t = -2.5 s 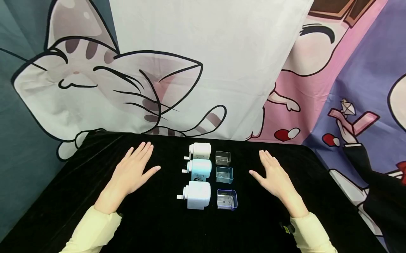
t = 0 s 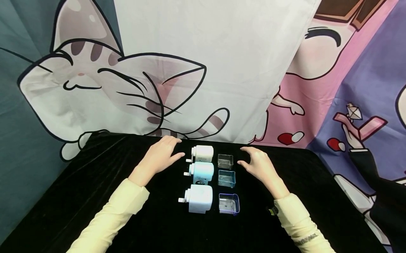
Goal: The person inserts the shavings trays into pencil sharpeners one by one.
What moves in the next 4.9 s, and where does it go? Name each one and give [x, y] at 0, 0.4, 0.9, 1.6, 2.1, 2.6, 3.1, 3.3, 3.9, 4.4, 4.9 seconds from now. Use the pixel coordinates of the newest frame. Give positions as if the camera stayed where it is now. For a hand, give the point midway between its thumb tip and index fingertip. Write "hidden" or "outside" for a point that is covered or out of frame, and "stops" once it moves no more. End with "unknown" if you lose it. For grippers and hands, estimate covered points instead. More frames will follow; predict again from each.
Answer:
left hand: [181, 148] [189, 148] [194, 149] [197, 150] [201, 151] [203, 152] [206, 152] stops
right hand: [240, 156] [236, 155] [234, 156] [229, 158] [229, 160] [228, 160] [228, 162] stops

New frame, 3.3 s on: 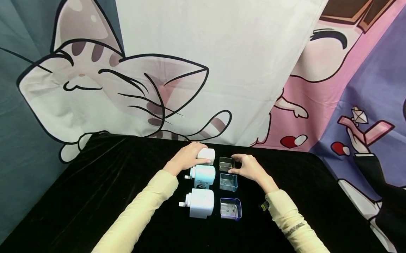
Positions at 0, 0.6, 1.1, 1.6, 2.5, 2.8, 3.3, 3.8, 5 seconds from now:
clear grey shavings tray: [226, 164] [226, 164] [226, 164] [225, 165] [220, 165] stops
right hand: [230, 165] [228, 165] [229, 166] [227, 165] [220, 167] stops

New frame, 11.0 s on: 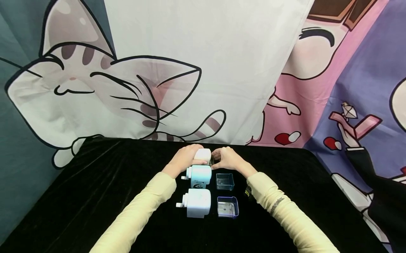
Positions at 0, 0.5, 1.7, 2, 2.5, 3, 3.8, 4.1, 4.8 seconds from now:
left hand: [204, 157] [205, 157] [205, 157] [205, 157] [205, 157] [205, 152] [203, 149] [203, 148] [204, 151]

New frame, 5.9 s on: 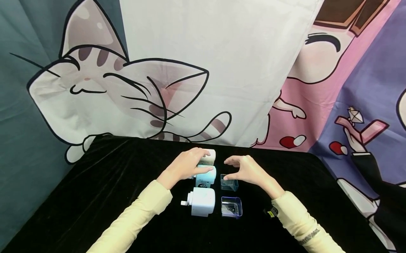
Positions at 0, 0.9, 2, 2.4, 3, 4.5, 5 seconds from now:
left hand: [210, 162] [209, 170] [211, 175] stops
right hand: [225, 172] [228, 179] [231, 183] [231, 183] [231, 183] [226, 183] [225, 182]

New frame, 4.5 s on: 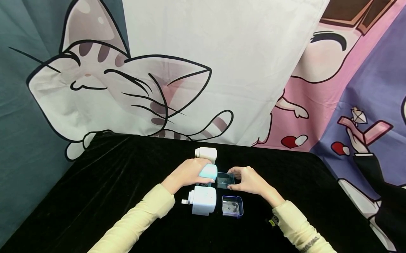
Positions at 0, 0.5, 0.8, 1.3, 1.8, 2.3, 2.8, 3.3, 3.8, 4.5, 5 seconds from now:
clear teal shavings tray: [226, 181] [225, 181] [224, 181] [222, 180] [220, 180] [218, 179] stops
right hand: [227, 182] [226, 182] [225, 182] [223, 181] [221, 181] [217, 180] stops

